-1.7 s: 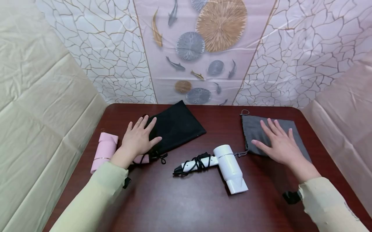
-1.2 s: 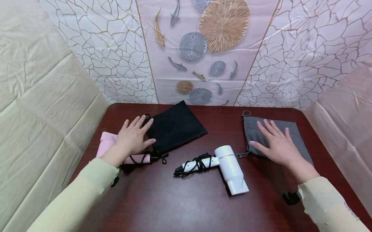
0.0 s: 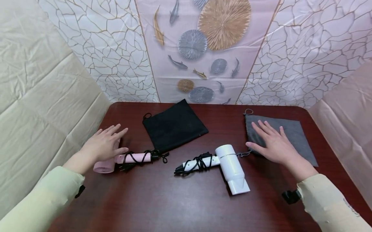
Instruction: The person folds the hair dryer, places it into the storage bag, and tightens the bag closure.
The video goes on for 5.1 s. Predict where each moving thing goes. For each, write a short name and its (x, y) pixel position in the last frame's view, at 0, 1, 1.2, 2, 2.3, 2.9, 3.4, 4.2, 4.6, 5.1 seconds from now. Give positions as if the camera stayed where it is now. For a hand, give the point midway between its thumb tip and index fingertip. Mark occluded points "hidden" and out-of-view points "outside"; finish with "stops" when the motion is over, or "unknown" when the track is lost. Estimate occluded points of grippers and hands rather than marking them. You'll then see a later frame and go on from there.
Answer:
pink hair dryer: (108, 155) (108, 155) (108, 155) (108, 157) (111, 164) (128, 169) (130, 168) stops
left hand: (133, 139) (143, 157) (145, 157) (145, 159) (151, 161) (168, 160) (171, 158) (134, 157) (134, 163) (137, 166)

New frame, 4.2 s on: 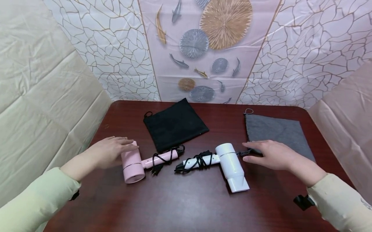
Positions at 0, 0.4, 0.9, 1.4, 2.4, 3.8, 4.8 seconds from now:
pink hair dryer: (132, 166) (132, 165) (133, 167) (135, 170) (149, 168) (183, 157) (185, 156)
left hand: (135, 155) (135, 161) (137, 163) (141, 169) (155, 167) (187, 156) (186, 154)
right hand: (246, 151) (244, 150) (243, 150) (241, 150) (236, 144) (215, 116) (208, 110)

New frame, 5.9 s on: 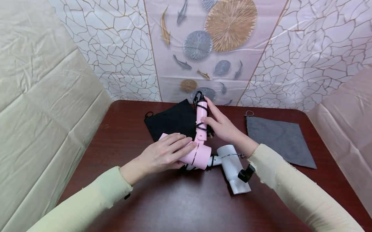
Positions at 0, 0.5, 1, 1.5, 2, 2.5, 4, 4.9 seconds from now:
pink hair dryer: (192, 153) (194, 154) (196, 152) (197, 155) (197, 155) (195, 155) (161, 173) (161, 175)
left hand: (193, 152) (196, 153) (196, 151) (196, 154) (196, 153) (195, 152) (163, 172) (165, 174)
right hand: (207, 106) (203, 109) (201, 109) (197, 114) (193, 117) (187, 122) (207, 139) (208, 145)

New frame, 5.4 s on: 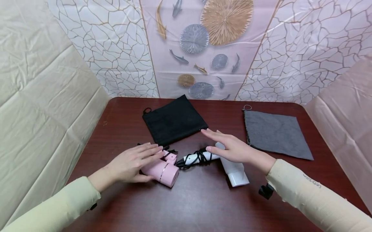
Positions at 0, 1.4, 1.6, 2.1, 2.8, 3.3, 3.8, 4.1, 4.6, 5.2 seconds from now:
black drawstring bag: (174, 121) (174, 121) (174, 121) (176, 121) (175, 121) (168, 119) (161, 116) (149, 115) (154, 116) (165, 118)
left hand: (163, 164) (156, 126) (157, 126) (158, 131) (157, 125) (155, 111) (150, 101) (139, 97) (148, 103) (169, 111)

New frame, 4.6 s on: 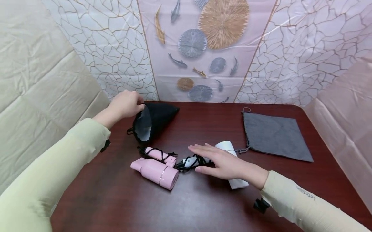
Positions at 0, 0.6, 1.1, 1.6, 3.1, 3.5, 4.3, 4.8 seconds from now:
pink hair dryer: (160, 173) (160, 173) (160, 173) (160, 173) (160, 175) (158, 177) (168, 157) (174, 153)
black drawstring bag: (153, 119) (164, 120) stops
left hand: (148, 106) (168, 114) (170, 119) (170, 122) (169, 122) stops

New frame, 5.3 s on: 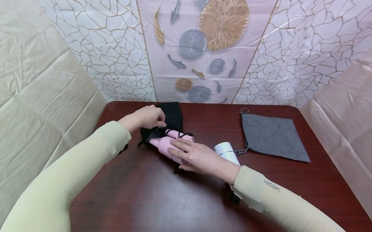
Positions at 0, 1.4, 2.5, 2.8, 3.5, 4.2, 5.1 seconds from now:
pink hair dryer: (175, 151) (170, 144) stops
black drawstring bag: (163, 121) (162, 127) (158, 129) (157, 129) stops
left hand: (167, 126) (178, 127) (179, 128) (178, 128) (176, 128) stops
right hand: (178, 158) (176, 155) (175, 153) (173, 153) (175, 155) (179, 151) (179, 149)

